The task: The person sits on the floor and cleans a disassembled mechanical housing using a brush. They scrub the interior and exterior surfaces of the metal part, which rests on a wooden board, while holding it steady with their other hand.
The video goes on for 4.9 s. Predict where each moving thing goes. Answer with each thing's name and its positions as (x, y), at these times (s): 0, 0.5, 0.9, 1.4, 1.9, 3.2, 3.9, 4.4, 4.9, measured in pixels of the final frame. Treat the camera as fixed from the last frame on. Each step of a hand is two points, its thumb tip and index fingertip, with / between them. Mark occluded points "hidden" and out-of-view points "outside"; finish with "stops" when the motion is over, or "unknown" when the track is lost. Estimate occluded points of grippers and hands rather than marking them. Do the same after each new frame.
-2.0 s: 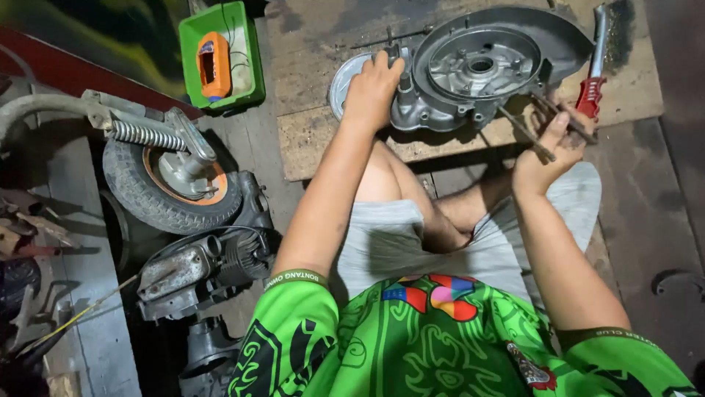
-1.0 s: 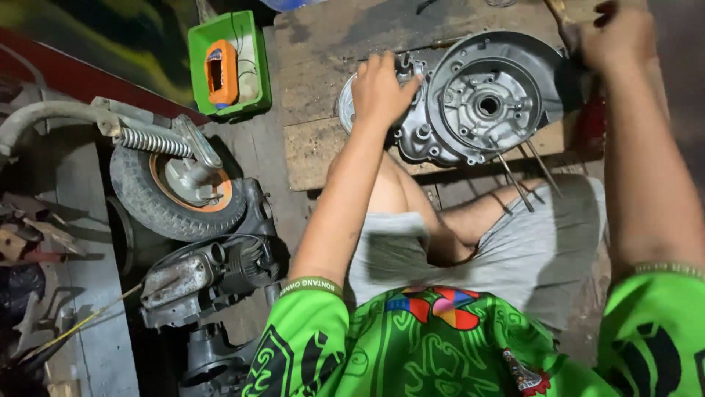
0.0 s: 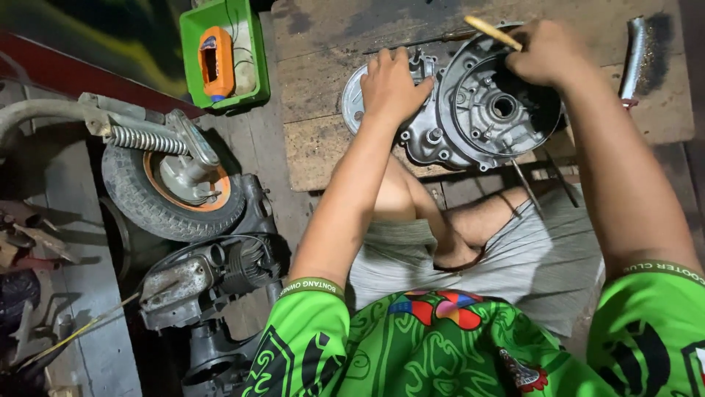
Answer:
grey metal engine crankcase housing: (471, 104) (472, 105) (473, 110) (485, 100) (473, 115) (466, 112) (470, 110) (469, 109) (468, 100)
paintbrush with yellow wooden handle: (518, 45) (525, 27) (578, 34) (549, 17) (526, 27) (488, 92) (527, 53) (509, 55) (495, 10)
left hand: (428, 79)/(399, 52) (430, 81)/(398, 52) (450, 74)/(413, 57) (454, 136)/(417, 39) (446, 146)/(413, 52) (449, 133)/(413, 44) (454, 81)/(418, 44) (415, 56)/(419, 41) (409, 44)/(413, 35)
right hand: (518, 61)/(514, 43) (531, 44)/(532, 33) (558, 34)/(568, 43) (524, 15)/(533, 24) (494, 32)/(507, 47) (461, 90)/(468, 82) (512, 44)/(518, 41) (491, 54)/(492, 60) outside/(484, 8)

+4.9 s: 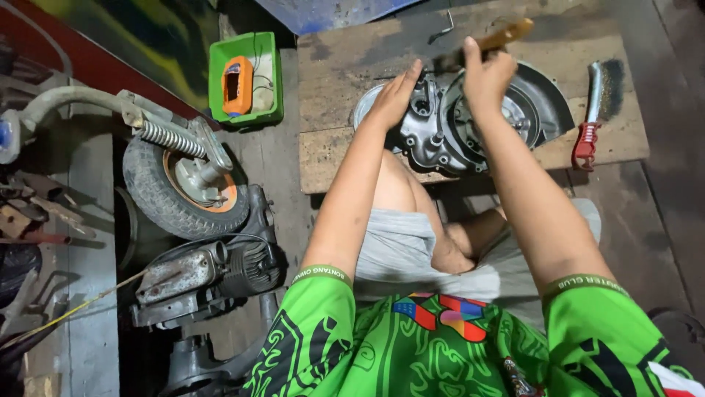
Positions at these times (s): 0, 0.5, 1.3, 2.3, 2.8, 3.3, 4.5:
paintbrush with yellow wooden handle: (480, 49) (458, 64) (491, 63) (490, 92) (480, 106) (482, 108) (466, 93)
left hand: (414, 68)/(415, 69) (412, 66)/(418, 62) (410, 65)/(417, 59) (430, 72)/(422, 69) (428, 108)/(421, 100) (430, 96)/(422, 92) (390, 69)/(385, 98)
right hand: (470, 43)/(471, 51) (444, 67)/(451, 68) (478, 62)/(494, 52) (473, 85)/(481, 91) (470, 98)/(472, 96) (475, 99)/(474, 98) (445, 90)/(452, 109)

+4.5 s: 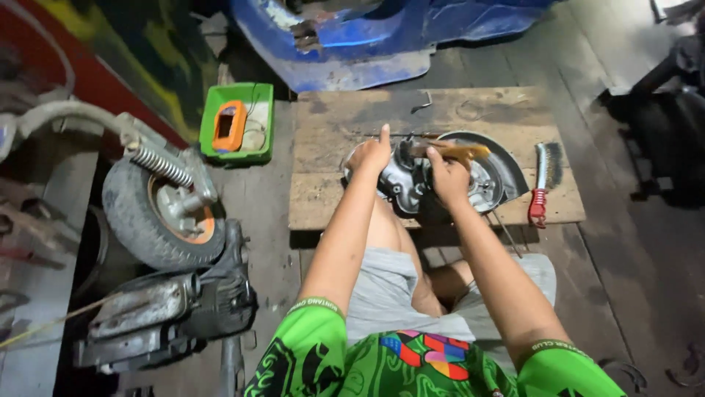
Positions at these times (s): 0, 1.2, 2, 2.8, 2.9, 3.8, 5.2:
paintbrush with yellow wooden handle: (446, 151) (399, 151) (399, 151) (396, 155) (396, 150) stops
left hand: (383, 126)/(375, 150) (367, 118)/(369, 145) (364, 120)/(363, 144) stops
right hand: (429, 147)/(433, 163) (388, 152)/(392, 148) (389, 150)/(392, 151) (386, 151)/(391, 147) (383, 154)/(394, 150) (389, 153)/(399, 157) (387, 152)/(397, 155)

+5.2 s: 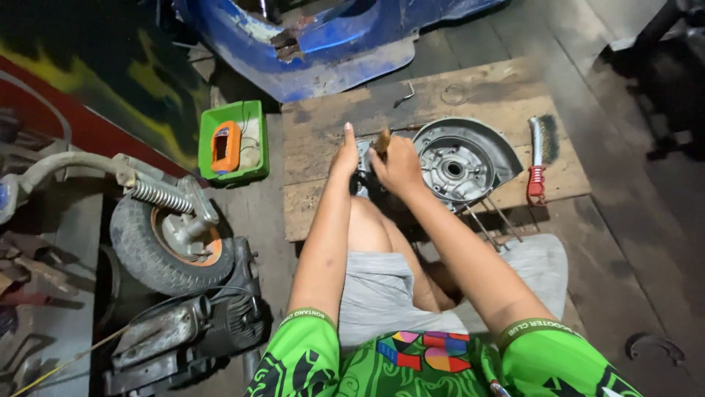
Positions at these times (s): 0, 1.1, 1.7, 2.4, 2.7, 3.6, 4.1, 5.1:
grey metal engine crankcase housing: (430, 163) (436, 169) (422, 173) stops
paintbrush with yellow wooden handle: (381, 146) (388, 147) (447, 145) (431, 149) (421, 150) (414, 141) (422, 146) (457, 158)
left hand: (346, 123)/(351, 145) (355, 126)/(358, 148) (406, 162)/(383, 140) (398, 178)/(383, 142) (393, 180)/(383, 142) (394, 178)/(384, 140) (393, 183)/(384, 147) (397, 176)/(385, 138)
right hand: (369, 151)/(381, 153) (378, 155)/(386, 157) (432, 139)/(433, 138) (415, 144)/(418, 148) (404, 147)/(410, 150) (400, 144)/(407, 146) (409, 145)/(417, 158) (443, 154)/(448, 157)

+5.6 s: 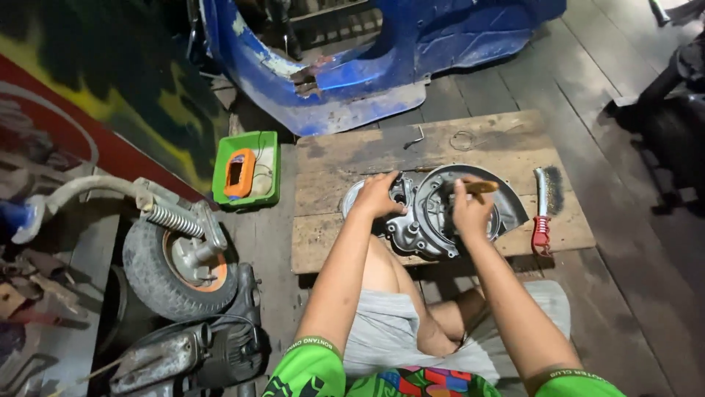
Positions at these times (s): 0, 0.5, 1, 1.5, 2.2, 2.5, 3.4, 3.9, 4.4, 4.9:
paintbrush with yellow wooden handle: (468, 187) (473, 179) (479, 203) (480, 178) (439, 183) (443, 176) (429, 185) (436, 186) (430, 196) (431, 189)
left hand: (404, 211)/(395, 173) (401, 209)/(393, 172) (402, 209)/(394, 172) (406, 193)/(395, 167) (405, 207)/(396, 168) stops
right hand: (457, 180)/(459, 183) (461, 175)/(463, 175) (463, 202)/(469, 216) (469, 168)/(474, 175) (424, 180)/(428, 184) (428, 171)/(432, 177) (415, 189)/(423, 196) (423, 178)/(424, 179) (415, 190)/(418, 196) (414, 183)/(419, 179)

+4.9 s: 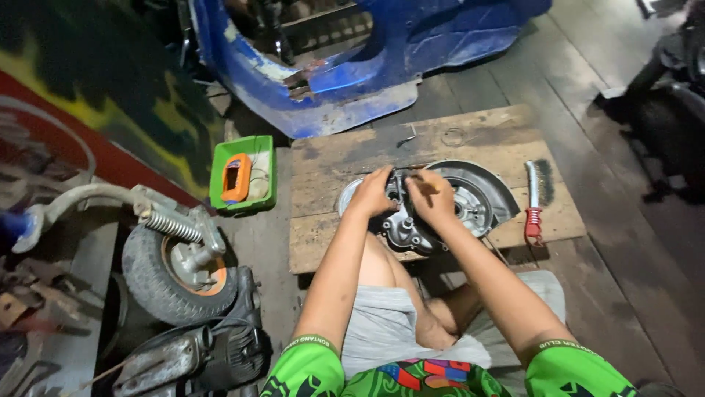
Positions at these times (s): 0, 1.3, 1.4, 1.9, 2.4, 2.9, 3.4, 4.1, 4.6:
paintbrush with yellow wooden handle: (424, 186) (422, 196) (423, 195) (505, 145) (471, 160) (506, 145) (519, 144) (518, 110) (466, 177)
right hand: (407, 180)/(412, 177) (405, 185)/(408, 181) (405, 187)/(408, 185) (482, 106)/(486, 100) (449, 146)/(462, 135) (481, 134)/(477, 121) (494, 137)/(499, 129) (482, 114)/(494, 84) (445, 165)/(451, 175)

